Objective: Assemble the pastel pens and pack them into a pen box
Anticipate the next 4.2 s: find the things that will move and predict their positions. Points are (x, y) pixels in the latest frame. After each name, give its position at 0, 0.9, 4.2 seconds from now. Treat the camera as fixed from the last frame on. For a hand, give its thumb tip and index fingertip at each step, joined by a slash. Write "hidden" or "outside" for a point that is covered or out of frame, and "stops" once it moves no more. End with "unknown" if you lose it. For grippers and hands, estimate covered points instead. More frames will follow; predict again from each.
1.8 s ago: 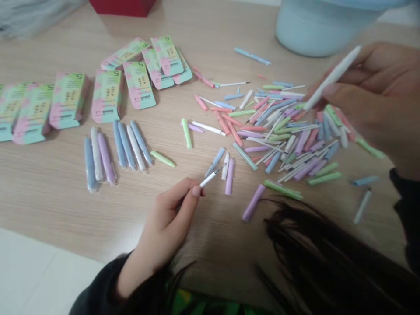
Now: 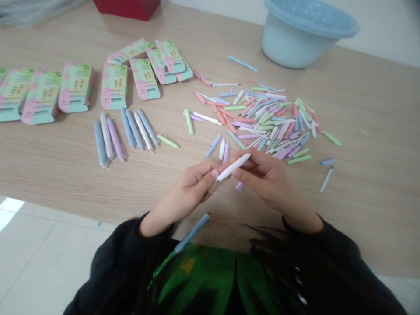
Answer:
white pen front barrel: (234, 166) (243, 157) (265, 159)
white pen refill: hidden (226, 171) (217, 160)
left hand: (224, 170)/(220, 184) (227, 173)/(225, 189) (221, 162)/(224, 170)
right hand: (229, 175)/(230, 171) (243, 158)/(239, 158) unknown

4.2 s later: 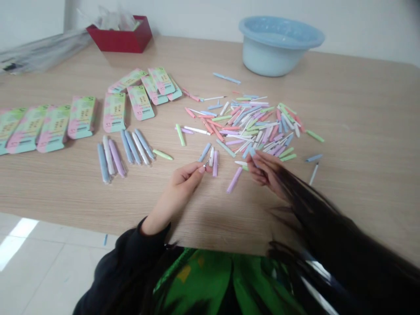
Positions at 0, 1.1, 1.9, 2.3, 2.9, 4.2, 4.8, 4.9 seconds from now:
white pen refill: (204, 167) (209, 145) (216, 153) (225, 155) (223, 154) (185, 155) (172, 155) (168, 156)
blue pen rear barrel: hidden (222, 170) (223, 174) (229, 171) (225, 181) (191, 181) (179, 182) (177, 181)
left hand: (208, 169)/(212, 176) (210, 131)/(212, 130) (217, 141)/(222, 140) (234, 159)/(239, 160) (234, 164)/(239, 162) (195, 164)/(197, 163) (181, 162)/(183, 163) (179, 163)/(182, 163)

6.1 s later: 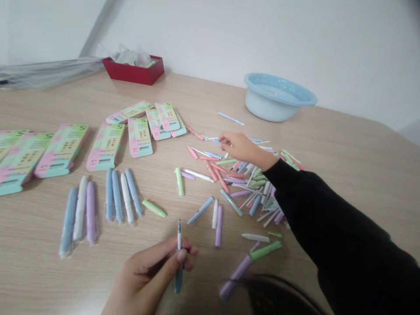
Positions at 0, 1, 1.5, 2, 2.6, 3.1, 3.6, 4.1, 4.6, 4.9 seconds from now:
white pen refill: (179, 240) (222, 261) hidden hidden hidden hidden hidden hidden hidden hidden
blue pen rear barrel: (178, 278) (210, 276) (226, 275) (240, 290) (220, 296) (229, 295) (226, 307) (220, 313) (223, 288) (219, 291)
blue pen front barrel: (219, 143) (275, 314) hidden hidden outside hidden hidden hidden outside outside
left hand: (191, 251)/(192, 265) (220, 284)/(225, 290) (234, 288)/(227, 304) (246, 302)/(244, 314) (229, 271)/(226, 310) (239, 292)/(235, 310) (243, 311)/(246, 308) (230, 271)/outside (225, 262)/(225, 276) (225, 259)/(228, 287)
right hand: (221, 148)/(218, 145) (248, 252)/(246, 244) (234, 280)/(233, 275) (249, 293)/(247, 285) (241, 294)/(238, 284) (237, 290)/(237, 280) (248, 296)/(248, 287) (254, 292)/(259, 286) (252, 279)/(257, 276) (252, 278)/(256, 274)

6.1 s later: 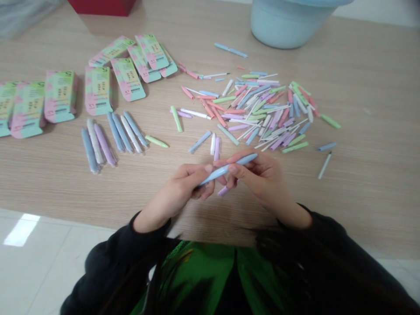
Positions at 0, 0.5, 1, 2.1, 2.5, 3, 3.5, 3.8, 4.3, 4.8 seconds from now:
blue pen rear barrel: (213, 176) (216, 177) (216, 179) (221, 178) (216, 179) (239, 172) (253, 167) (259, 165) stops
blue pen front barrel: (244, 160) (242, 160) (240, 164) (243, 167) (237, 166) (248, 133) (241, 140) (239, 142) stops
pastel pen box: (152, 51) (152, 51) (152, 51) (152, 51) (152, 51) (152, 51) (152, 51) (152, 51) (144, 36) (135, 17)
left hand: (217, 167)/(223, 190) (221, 169)/(221, 189) (222, 170)/(221, 192) (228, 180)/(229, 192) (220, 171)/(226, 177) (213, 156)/(223, 164) (40, 103)/(52, 115) (91, 86)/(97, 89) (117, 96)/(125, 90) (110, 90)/(114, 82)
right hand: (228, 169)/(230, 167) (226, 168)/(229, 170) (222, 175)/(230, 173) (226, 183)/(227, 170) (220, 177)/(225, 176) (236, 150)/(236, 164) (242, 147)/(247, 153) (233, 114)/(240, 123) unknown

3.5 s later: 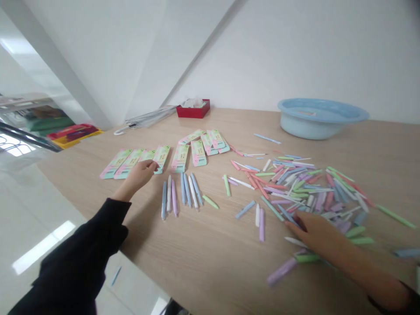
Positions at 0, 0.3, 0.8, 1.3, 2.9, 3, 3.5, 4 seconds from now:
pastel pen box: (216, 139) (216, 139) (215, 132) (215, 125) (169, 217) (167, 217) (158, 210) (188, 204)
wrapped blue pen: (197, 189) (197, 189) (197, 189) (197, 189) (197, 189) (197, 189) (197, 180) (216, 143)
green pen front barrel: (211, 202) (211, 202) (211, 202) (211, 202) (211, 202) (211, 202) (214, 204) (223, 206)
left hand: (158, 165)/(159, 171) (182, 156)/(182, 157) (193, 162)/(196, 158) (191, 159)/(194, 154) (179, 229)/(166, 214) (177, 227)/(164, 212) (170, 216)/(156, 212) (190, 216)/(177, 193)
right hand: (289, 221)/(296, 229) (279, 188)/(285, 196) unknown

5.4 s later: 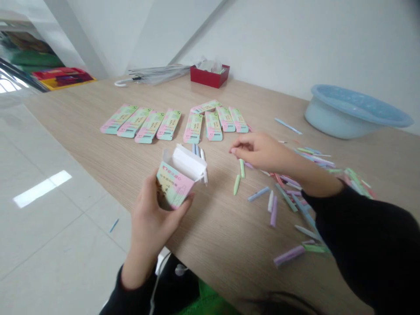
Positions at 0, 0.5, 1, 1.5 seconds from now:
pastel pen box: (177, 180) (162, 173) (194, 181) (209, 188)
wrapped white pen: (204, 166) (207, 166) (265, 105) (284, 142)
left hand: (189, 194)/(166, 175) (179, 183)/(160, 177) (199, 193)/(183, 170) (216, 203)/(200, 177)
right hand: (232, 151)/(230, 157) (203, 165)/(206, 166) (252, 118)/(252, 132) (262, 156)/(266, 174)

